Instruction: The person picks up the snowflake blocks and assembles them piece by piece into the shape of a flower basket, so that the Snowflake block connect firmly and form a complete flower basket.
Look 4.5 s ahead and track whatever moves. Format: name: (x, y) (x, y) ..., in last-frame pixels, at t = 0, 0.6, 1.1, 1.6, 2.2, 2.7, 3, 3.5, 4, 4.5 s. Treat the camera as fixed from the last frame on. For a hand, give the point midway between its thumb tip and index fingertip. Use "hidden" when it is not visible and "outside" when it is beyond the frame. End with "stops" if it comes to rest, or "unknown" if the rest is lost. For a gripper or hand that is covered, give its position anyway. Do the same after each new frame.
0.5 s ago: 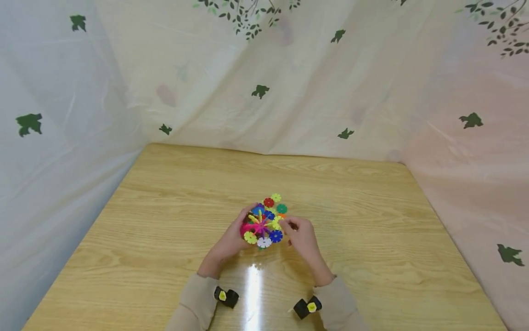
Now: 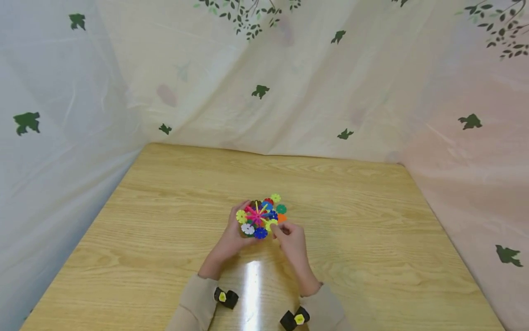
yellow snowflake block: (271, 225) (263, 227) (266, 233) (265, 234) (267, 237) (268, 237) (263, 232) (257, 233) stops
orange snowflake block: (281, 219) (281, 219) (278, 220) (275, 221) (273, 225) (275, 225) (274, 222) (268, 226) (269, 227) (272, 231)
right hand: (273, 229) (283, 220) (282, 219) (278, 221) (275, 225) (275, 228) (274, 226) (285, 211) (283, 212) (280, 218)

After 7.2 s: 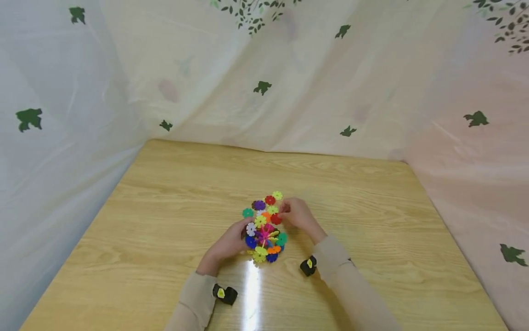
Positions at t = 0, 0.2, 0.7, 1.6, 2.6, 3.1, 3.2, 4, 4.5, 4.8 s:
red snowflake block: (276, 219) (283, 221) (283, 228) (279, 228) (277, 229) (279, 231) (279, 231) (278, 230) (281, 235) (282, 237)
orange snowflake block: (266, 217) (266, 217) (266, 217) (266, 217) (277, 213) (274, 220) (274, 220) (272, 220) (274, 225) (275, 227)
right hand: (280, 214) (286, 217) (285, 226) (282, 227) (278, 212) (276, 218) (276, 218) (275, 219) (277, 224) (277, 226)

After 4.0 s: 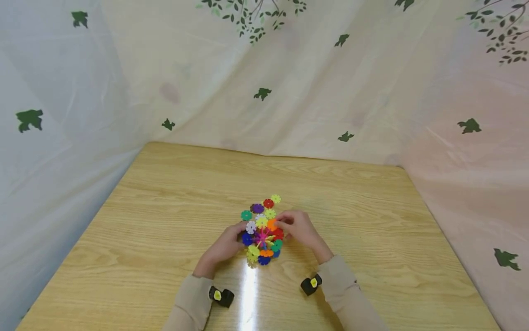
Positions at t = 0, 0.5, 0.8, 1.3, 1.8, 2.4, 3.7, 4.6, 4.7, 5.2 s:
multicolored snowflake block basket: (262, 242) (265, 246) (266, 248) (267, 248) (282, 251) (324, 231) (329, 228) stops
yellow snowflake block: (254, 250) (256, 254) (256, 255) (255, 256) (270, 258) (307, 230) hidden hidden hidden hidden
orange snowflake block: (266, 253) (268, 258) (268, 260) (268, 261) (282, 264) (318, 239) hidden hidden hidden hidden
green snowflake block: (277, 246) (279, 251) (279, 253) (279, 255) (294, 259) (331, 240) hidden hidden hidden hidden
red snowflake block: (278, 234) (281, 240) (282, 242) (283, 243) (299, 249) (340, 234) (345, 231) stops
orange snowflake block: (272, 224) (274, 229) (275, 232) (277, 234) (293, 238) (337, 223) (343, 222) stops
brown snowflake block: hidden hidden hidden hidden hidden (250, 234) (250, 231) (259, 229) (258, 228) (263, 229)
white snowflake block: (260, 217) (260, 217) (260, 217) (260, 217) (260, 217) (260, 217) (263, 223) (266, 228) stops
left hand: (256, 236) (260, 241) (260, 242) (260, 239) (265, 242) (250, 231) (250, 233) (258, 229) (258, 229) (262, 228)
right hand: (275, 223) (276, 228) (277, 231) (280, 233) (296, 236) (340, 221) (266, 226) (268, 231) (269, 230) (272, 231)

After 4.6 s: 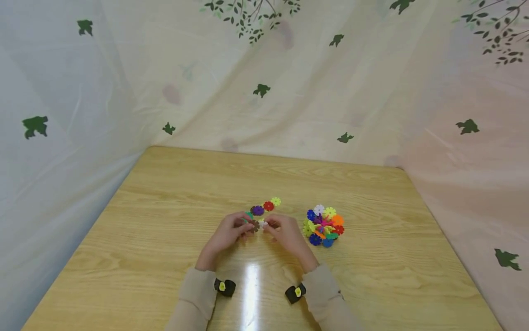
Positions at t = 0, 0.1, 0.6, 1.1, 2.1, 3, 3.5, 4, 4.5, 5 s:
white snowflake block: (263, 225) (263, 224) (266, 225) (269, 225) (255, 219) stops
left hand: (253, 225) (253, 225) (258, 225) (263, 231) (249, 222) (250, 219) (251, 220) (253, 222) stops
right hand: (263, 227) (265, 226) (267, 227) (269, 226) (264, 222) (271, 217) (271, 218) (266, 217) stops

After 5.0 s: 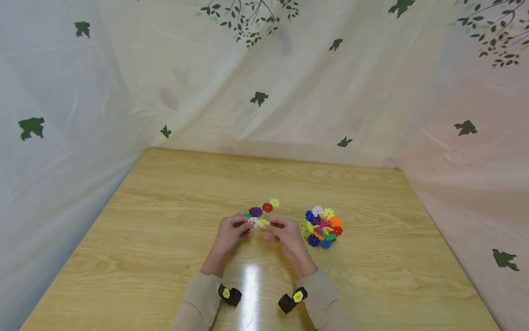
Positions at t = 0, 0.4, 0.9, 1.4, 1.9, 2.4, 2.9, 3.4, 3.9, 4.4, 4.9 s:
white snowflake block: (254, 222) (256, 225) (244, 220) (239, 218) (238, 218) (239, 220) (243, 219) (246, 221) stops
yellow snowflake block: (264, 222) (264, 226) (254, 219) (248, 216) (247, 217) (248, 219) (252, 219) (254, 220) stops
purple snowflake block: (256, 211) (256, 211) (256, 211) (257, 212) (258, 214) (260, 218) (262, 217) (265, 220) stops
left hand: (254, 224) (256, 226) (246, 221) (239, 218) (239, 219) (241, 220) (245, 221) (248, 223) stops
right hand: (265, 222) (266, 226) (264, 219) (256, 212) (257, 214) (258, 219) (260, 218) (261, 220) (261, 222) (262, 222) (266, 220)

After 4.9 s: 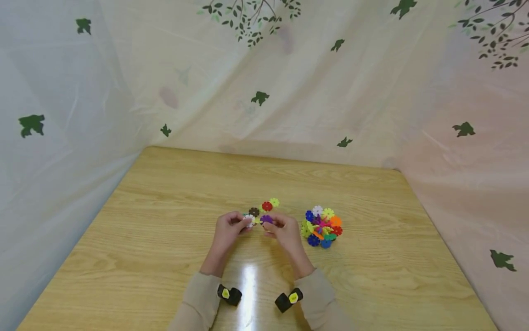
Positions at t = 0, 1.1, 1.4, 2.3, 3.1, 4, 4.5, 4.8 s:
white snowflake block: (250, 221) (247, 216) (249, 218) (238, 220) (236, 218) (244, 223) (247, 223) (241, 221)
yellow snowflake block: (257, 221) (257, 214) (258, 218) (247, 220) (244, 215) (253, 220) (255, 220) (249, 219)
purple snowflake block: (266, 220) (273, 214) (269, 217) (255, 220) (252, 213) (262, 219) (264, 219) (259, 217)
red snowflake block: (267, 206) (267, 206) (267, 206) (268, 206) (272, 215) (273, 222) (274, 223) (270, 222)
left hand: (251, 222) (247, 218) (250, 220) (240, 221) (236, 218) (251, 216) (253, 217) (248, 215)
right hand: (266, 220) (272, 216) (268, 219) (269, 208) (266, 215) (268, 224) stops

